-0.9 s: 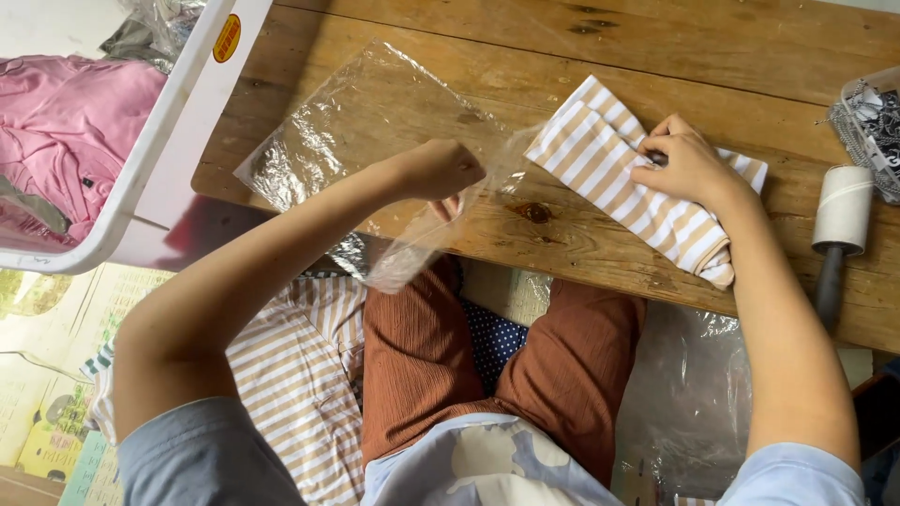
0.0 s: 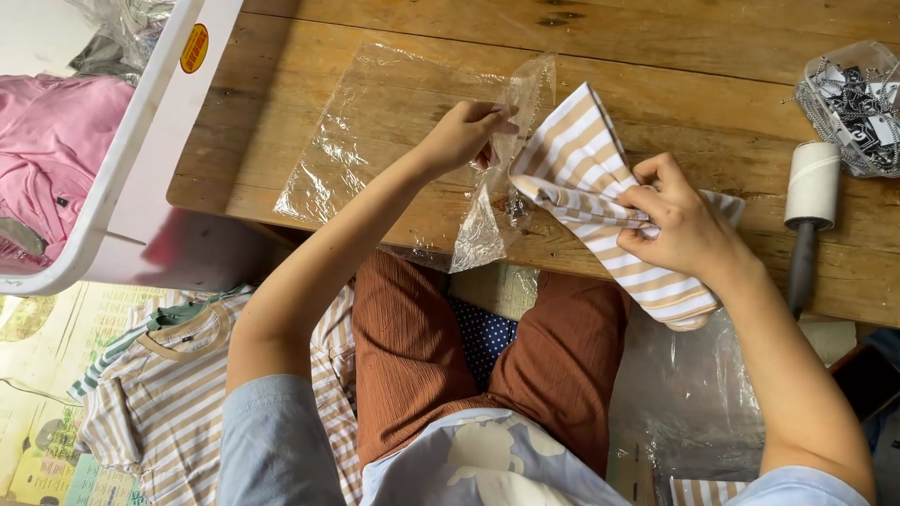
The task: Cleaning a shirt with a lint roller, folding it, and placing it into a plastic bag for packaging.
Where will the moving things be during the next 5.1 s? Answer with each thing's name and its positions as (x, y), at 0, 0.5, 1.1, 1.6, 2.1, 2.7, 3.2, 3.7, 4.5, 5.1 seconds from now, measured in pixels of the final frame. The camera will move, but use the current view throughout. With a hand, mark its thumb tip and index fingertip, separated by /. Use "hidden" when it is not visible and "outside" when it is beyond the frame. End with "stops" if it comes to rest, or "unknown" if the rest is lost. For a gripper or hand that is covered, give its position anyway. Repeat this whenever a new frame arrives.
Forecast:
folded beige and white striped shirt: (619, 204) (612, 228) (624, 216) (589, 201) (529, 185) (494, 164) (469, 147) (446, 126) (431, 115) (528, 192)
clear plastic bag: (415, 148) (422, 142) (451, 130) (445, 138) (435, 126) (426, 121) (437, 126) (437, 120) (440, 123) (527, 185)
left hand: (510, 116)/(518, 116) (543, 128)/(545, 139) (572, 144)/(577, 149) (563, 183)/(573, 155) (559, 173)/(574, 144) (545, 168)/(559, 142) (541, 155)/(555, 130) (545, 165)/(561, 137) (377, 116)/(335, 121) (562, 203)/(568, 191)
right hand: (629, 227)/(626, 203) (613, 249)/(610, 224) (603, 216)/(607, 193) (564, 252)/(571, 201) (499, 211)/(525, 164) (490, 225)/(512, 191) (564, 208)/(556, 192) (496, 204)/(497, 181) (493, 263)/(523, 187) (678, 118)/(699, 68)

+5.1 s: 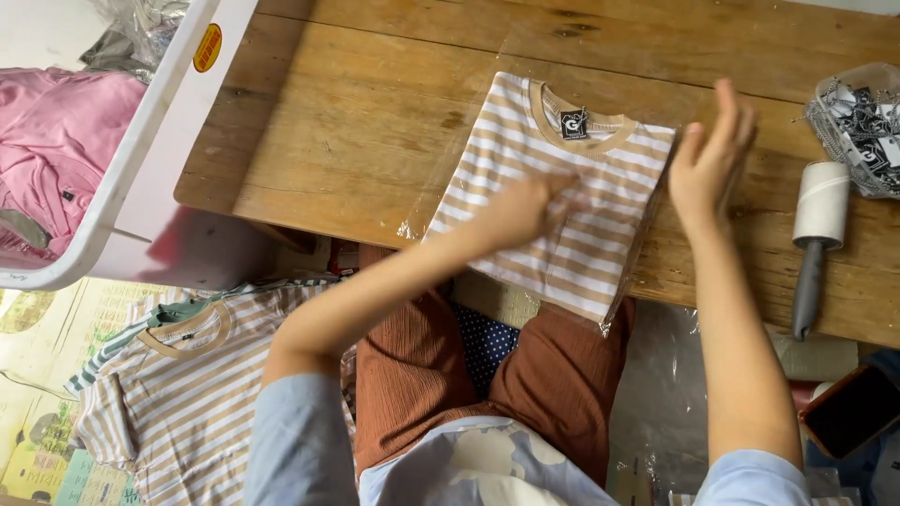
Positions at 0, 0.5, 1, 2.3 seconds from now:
folded beige and white striped shirt: (546, 197) (555, 193) (555, 197) (585, 210)
clear plastic bag: (546, 190) (557, 185) (559, 190) (586, 201)
left hand: (581, 208)/(585, 197) (520, 75)/(503, 48) (510, 46)/(494, 37) (489, 83)/(486, 74)
right hand: (698, 129)/(724, 81) (674, 141)/(700, 114) (680, 135)/(680, 109) (816, 160)/(829, 108)

